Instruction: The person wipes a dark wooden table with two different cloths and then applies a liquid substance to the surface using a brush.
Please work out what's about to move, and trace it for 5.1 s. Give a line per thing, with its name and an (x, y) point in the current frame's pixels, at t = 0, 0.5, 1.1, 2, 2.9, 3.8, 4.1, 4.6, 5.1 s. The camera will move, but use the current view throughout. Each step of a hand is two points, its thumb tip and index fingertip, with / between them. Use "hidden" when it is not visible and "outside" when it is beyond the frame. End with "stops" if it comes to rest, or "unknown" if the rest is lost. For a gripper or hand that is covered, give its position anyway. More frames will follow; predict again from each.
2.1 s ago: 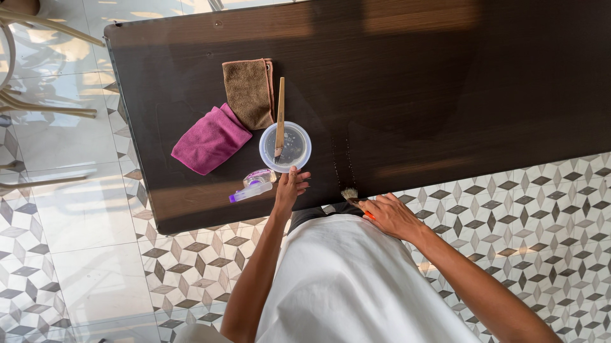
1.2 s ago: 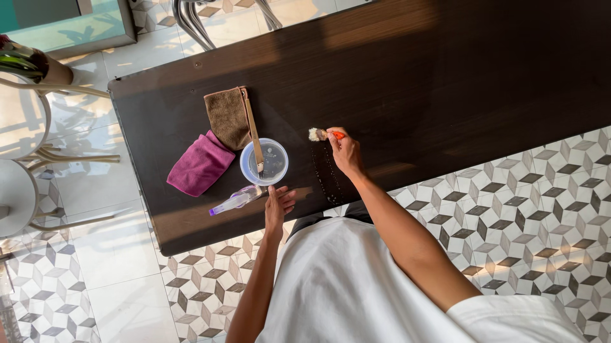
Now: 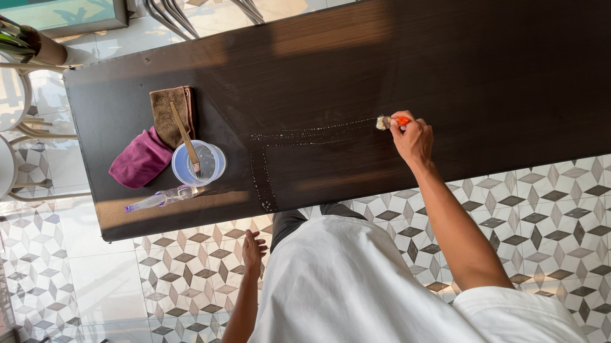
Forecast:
paintbrush with orange-tipped handle: (392, 122) (381, 152) (327, 163) (377, 177) (209, 181) (245, 177) (301, 175) (332, 158) (290, 183)
left hand: (247, 229)/(260, 232) (252, 229)/(261, 231) (250, 234)/(260, 237) (245, 231)/(254, 232) (218, 197)/(229, 191) (224, 187)/(236, 184) (223, 188)/(235, 186) (241, 205)/(240, 197) (262, 218)/(253, 202)
right hand: (393, 121)/(394, 119) (382, 165)/(380, 159) (323, 174)/(325, 168) (374, 186)/(381, 182) (214, 186)/(215, 180) (251, 178)/(255, 176) (308, 177)/(309, 174) (333, 160)/(337, 157) (289, 191)/(293, 188)

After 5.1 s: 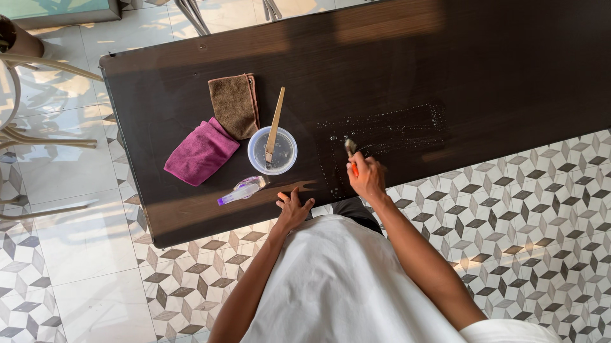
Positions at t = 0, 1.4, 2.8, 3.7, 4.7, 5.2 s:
paintbrush with orange-tipped handle: (352, 157) (342, 149) (350, 179) (367, 189) (395, 186) (354, 196)
left hand: (313, 199)/(295, 188) (310, 202)/(305, 193) (316, 211)/(308, 201) stops
right hand: (351, 165)/(355, 161) (345, 161)/(347, 147) (352, 185)/(355, 176) (376, 199)/(374, 187) (392, 193)/(398, 191) (357, 202)/(362, 198)

